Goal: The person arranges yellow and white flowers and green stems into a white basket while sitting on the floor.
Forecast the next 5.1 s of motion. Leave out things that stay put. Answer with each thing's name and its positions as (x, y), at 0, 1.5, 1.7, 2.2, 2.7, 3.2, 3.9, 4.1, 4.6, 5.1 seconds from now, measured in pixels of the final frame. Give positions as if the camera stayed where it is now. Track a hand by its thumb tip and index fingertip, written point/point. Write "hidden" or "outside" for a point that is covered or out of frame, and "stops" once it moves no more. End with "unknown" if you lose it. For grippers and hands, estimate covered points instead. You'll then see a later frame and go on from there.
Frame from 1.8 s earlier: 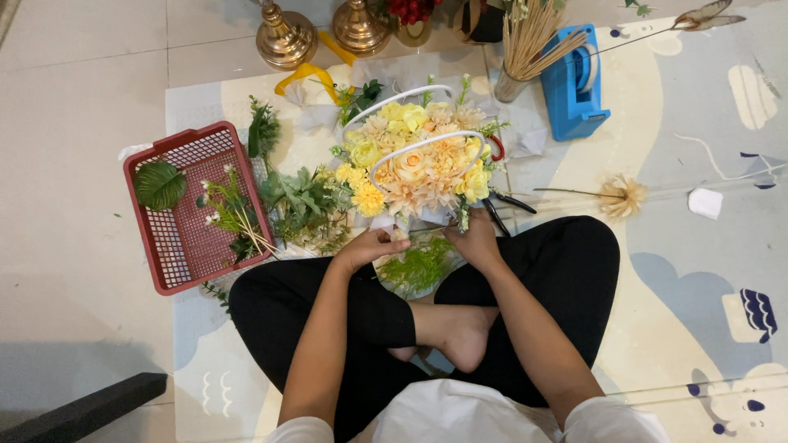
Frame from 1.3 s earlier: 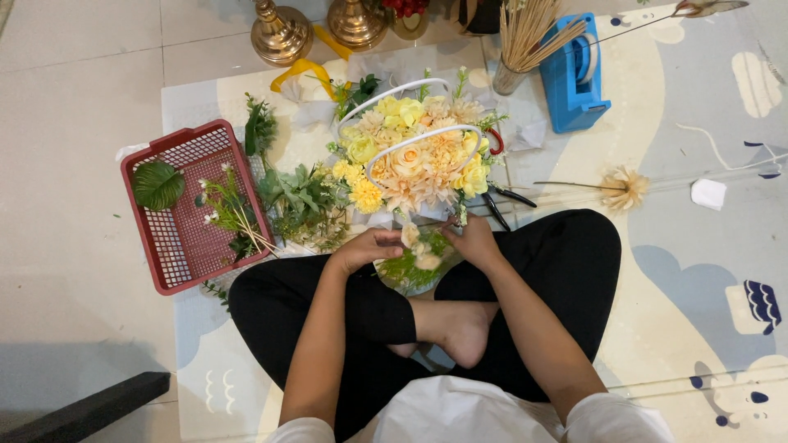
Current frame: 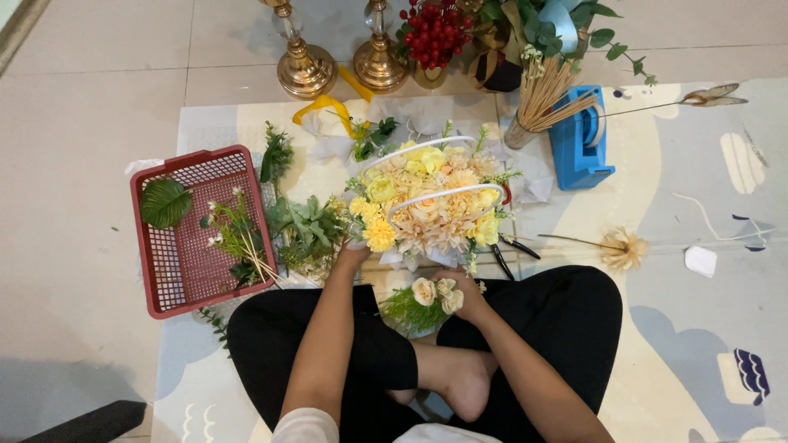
cream rose sprig: (437, 293) (485, 254) (505, 221) (538, 207) (525, 240) (560, 190) (531, 269) (496, 271) (496, 300) (480, 324)
left hand: (378, 233)/(374, 222) (403, 264)/(405, 246) (411, 278)/(413, 258) (374, 243)/(372, 226) (391, 230)/(390, 224) (450, 284)/(443, 289) (391, 265)/(397, 254) (390, 251)/(394, 253) (384, 244)/(383, 239) (377, 240)/(388, 187)
right hand: (428, 291)/(429, 282) (465, 242)/(459, 247) (473, 230)/(468, 235) (489, 231)/(489, 235) (467, 270)/(474, 264) (505, 222)/(509, 221) (506, 280)/(503, 273) (493, 283)/(491, 282) (475, 295)/(480, 296) (454, 300)/(461, 294)

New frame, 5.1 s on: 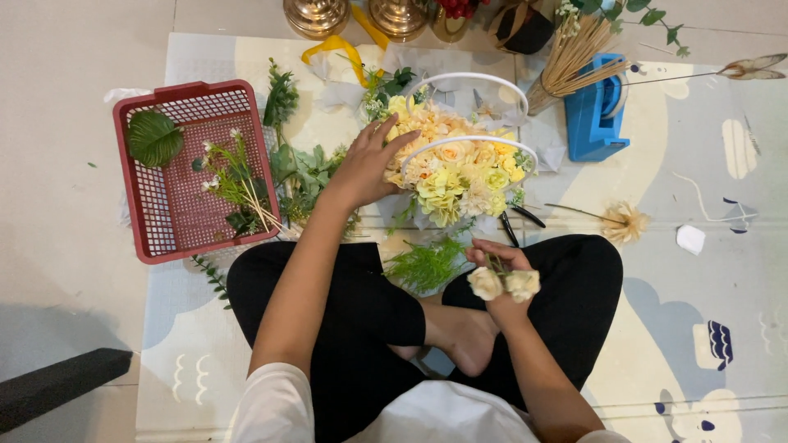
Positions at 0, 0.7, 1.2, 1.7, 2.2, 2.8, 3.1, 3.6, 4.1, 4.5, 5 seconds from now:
white basket of yellow and peach flowers: (453, 160) (468, 180) (468, 180) (465, 181) (464, 176) (464, 176) (464, 176) (466, 177) stops
cream rose sprig: (504, 282) (506, 290) (447, 277) (437, 254) (436, 248) (430, 246) (429, 245) (432, 240) (444, 239) (450, 240) (440, 229)
left hand: (398, 193)/(417, 136) (426, 226)/(425, 177) (422, 229)/(425, 181) (425, 228)/(425, 179) (427, 227)/(425, 177) (427, 227)/(426, 177) (425, 227)/(427, 178) (409, 230)/(428, 186) (421, 232)/(443, 224) (436, 237)/(450, 227) (419, 231)/(429, 224)
right hand: (478, 257)/(485, 251) (485, 269)/(489, 267) (433, 252)/(442, 249) (434, 235)/(447, 229) (430, 228)/(441, 232) (425, 226)/(437, 234) (426, 228)/(436, 237) (435, 223)/(434, 233) (436, 260)/(454, 232) (437, 260)/(438, 228) (575, 195)/(563, 186)

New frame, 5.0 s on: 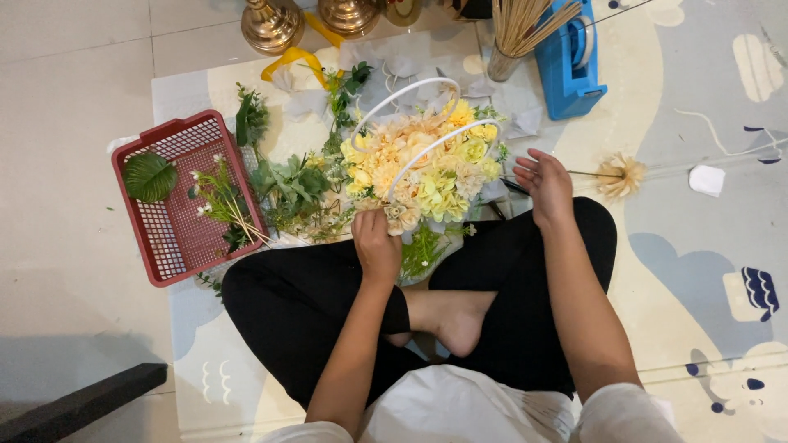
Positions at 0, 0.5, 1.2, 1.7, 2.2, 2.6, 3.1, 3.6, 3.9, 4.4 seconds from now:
white basket of yellow and peach flowers: (421, 164) (423, 166) (421, 167) (410, 172) stops
cream rose sprig: (401, 217) (404, 219) (403, 229) (383, 223) (378, 223) (377, 219) (380, 222) (383, 217) stops
left hand: (382, 222)/(389, 214) (387, 217)/(392, 212) (385, 212)/(391, 215) (370, 219)/(368, 213) stops
right hand: (541, 159)/(530, 151) (486, 155)/(480, 161) (482, 156)/(475, 162) (481, 157)/(474, 162) (480, 157)/(473, 161) (480, 157)/(472, 160) (476, 160)/(469, 162) (475, 158)/(468, 160) stops

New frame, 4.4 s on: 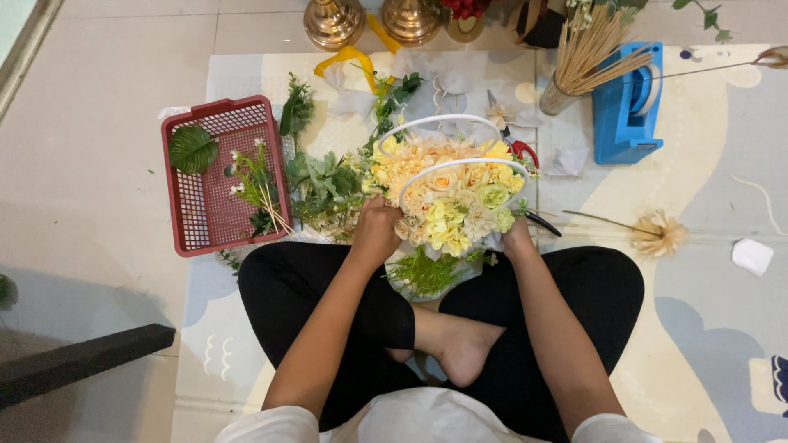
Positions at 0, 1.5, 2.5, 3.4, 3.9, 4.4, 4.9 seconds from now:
cream rose sprig: (411, 228) (400, 237) (387, 235) (382, 226) stops
left hand: (402, 224)/(397, 230) (378, 236)/(385, 220) (381, 245)/(377, 229) (371, 219)/(373, 211) (367, 226)/(370, 213) (369, 230)/(369, 217) (373, 224)/(372, 214)
right hand: (510, 189)/(502, 187) (533, 217)/(527, 206) (391, 245)/(395, 238) (388, 242)/(386, 233) (383, 231)/(386, 229) stops

